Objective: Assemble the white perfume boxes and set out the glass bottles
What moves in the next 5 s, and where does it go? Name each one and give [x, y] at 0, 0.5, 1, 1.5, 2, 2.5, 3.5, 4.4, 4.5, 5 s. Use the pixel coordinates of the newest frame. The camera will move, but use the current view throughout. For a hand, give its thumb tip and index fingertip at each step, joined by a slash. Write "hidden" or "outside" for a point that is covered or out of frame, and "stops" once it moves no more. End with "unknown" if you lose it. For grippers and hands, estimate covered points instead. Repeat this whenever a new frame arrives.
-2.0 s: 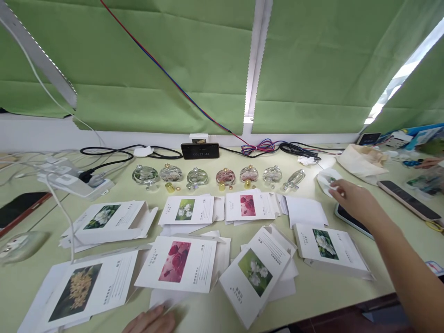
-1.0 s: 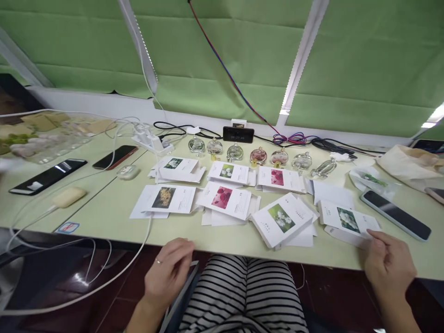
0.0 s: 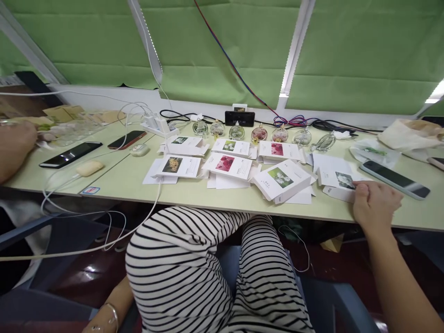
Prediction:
white perfume box with light green flower picture: [282, 179] [282, 179] [274, 178] [275, 179] [291, 177] [288, 175] [293, 179] [292, 172] [291, 173] [294, 175]
white perfume box with dark green flower picture: [343, 183] [343, 183] [343, 183] [343, 183] [351, 181] outside stops
right hand: [359, 188]/[352, 184] [346, 190]/[346, 178] [290, 189]/[282, 173] [277, 194]/[275, 175] [334, 185]/[341, 170] [376, 201]/[385, 185] [325, 177]/[320, 163] [285, 192]/[278, 173] [286, 192]/[276, 174] [308, 192]/[297, 169]

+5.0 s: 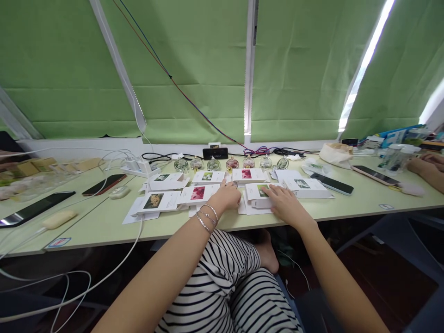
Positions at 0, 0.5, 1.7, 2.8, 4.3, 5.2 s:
white perfume box with light green flower picture: [262, 193] [272, 187] [260, 178] [253, 211] [256, 211] [257, 212]
white cardboard box insert: [254, 208] [263, 202] [266, 203] [275, 195] [279, 194] [279, 194]
left hand: [236, 206]/[238, 205] [247, 216]/[251, 211] [246, 200]/[244, 197] [249, 229]/[254, 194] [258, 232]/[259, 201] [259, 232]/[260, 200]
right hand: [275, 205]/[262, 188] [280, 193]/[274, 181] [270, 192]/[271, 176] [274, 205]/[267, 199] [273, 217]/[261, 196] [270, 221]/[267, 210]

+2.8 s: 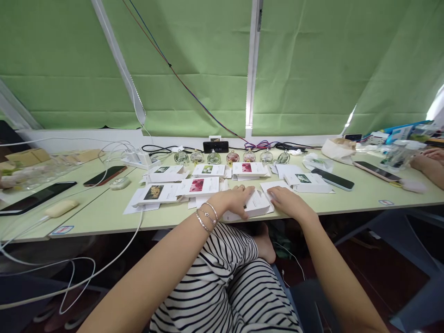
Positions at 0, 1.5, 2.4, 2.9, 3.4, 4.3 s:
white perfume box with light green flower picture: [251, 203] [254, 204] [255, 205] [255, 205] [254, 205] [300, 160]
left hand: [247, 221]/[253, 188] [256, 224]/[258, 194] [257, 224]/[259, 194] [256, 224]/[259, 193] [255, 225]/[259, 195] [266, 215]/[267, 201]
right hand: [272, 199]/[266, 192] [271, 210]/[260, 189] [268, 213]/[266, 203] [272, 208]/[266, 203] [267, 206]/[263, 195] [301, 174]/[310, 167]

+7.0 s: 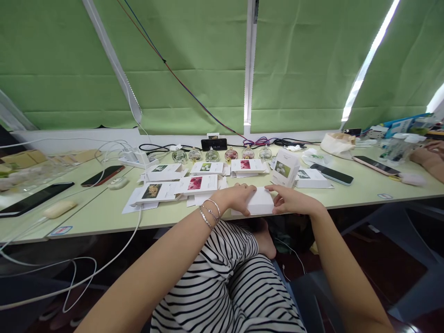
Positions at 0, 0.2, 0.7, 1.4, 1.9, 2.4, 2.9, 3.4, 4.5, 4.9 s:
white cardboard box insert: [258, 201] [259, 201] [258, 202] [258, 201] [255, 189] [257, 191] [258, 204] [257, 202] [273, 172] [278, 172]
left hand: [249, 218]/[255, 192] [248, 218]/[256, 193] [247, 217]/[250, 192] [239, 211]/[243, 201] [256, 193]/[243, 181] [261, 203]/[247, 192] [244, 220]/[254, 191] [240, 214]/[247, 194] [263, 201]/[262, 171] [269, 205]/[265, 164]
right hand: [274, 213]/[264, 190] [271, 215]/[261, 188] [272, 215]/[261, 192] [269, 214]/[265, 195] [255, 201]/[263, 191] [268, 189]/[265, 187] [267, 220]/[258, 189] [264, 217]/[258, 190] [263, 195]/[262, 164] [265, 191]/[265, 170]

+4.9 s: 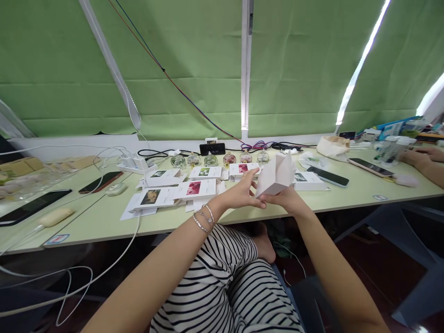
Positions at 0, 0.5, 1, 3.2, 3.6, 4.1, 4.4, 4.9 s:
white perfume box with light green flower picture: [282, 173] [282, 173] [259, 182] [267, 199] [268, 197] [269, 197] [258, 198] [253, 196]
white cardboard box insert: [274, 177] [305, 176] [289, 187] [277, 173] [277, 175] [278, 181] hidden hidden
left hand: [267, 208]/[263, 168] [264, 203]/[255, 167] [268, 196]/[252, 167] [268, 220]/[274, 186] [268, 223]/[277, 192] [268, 225]/[278, 189] [259, 213]/[261, 188] [258, 185]/[253, 156]
right hand: [263, 195]/[262, 174] [300, 187]/[291, 174] [289, 209]/[275, 196] [269, 197]/[270, 164] [273, 195]/[280, 163] [275, 195]/[273, 168] [264, 196]/[255, 182] [259, 194]/[252, 179]

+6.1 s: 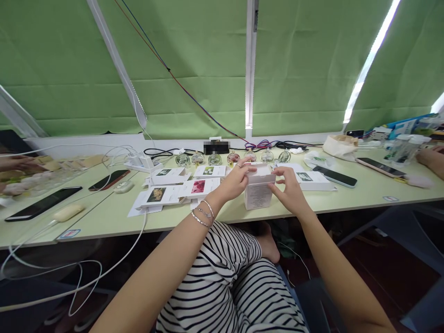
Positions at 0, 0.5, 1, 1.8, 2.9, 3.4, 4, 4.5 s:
white perfume box with light green flower picture: [259, 191] [259, 191] [281, 173] [277, 168] stops
round greenish glass perfume bottle: [214, 159] [214, 159] [214, 159] [214, 159] [215, 154] [255, 183] [255, 189] [257, 187]
left hand: [246, 175]/[258, 172] [253, 174]/[257, 177] [246, 170]/[242, 161] [253, 189]/[250, 180] unknown
right hand: [271, 183]/[270, 174] [266, 191]/[275, 167] [279, 184]/[286, 179] [282, 178]/[302, 165] [216, 156]/[218, 151] [258, 185]/[258, 180] [257, 189]/[256, 183] [258, 186]/[258, 181]

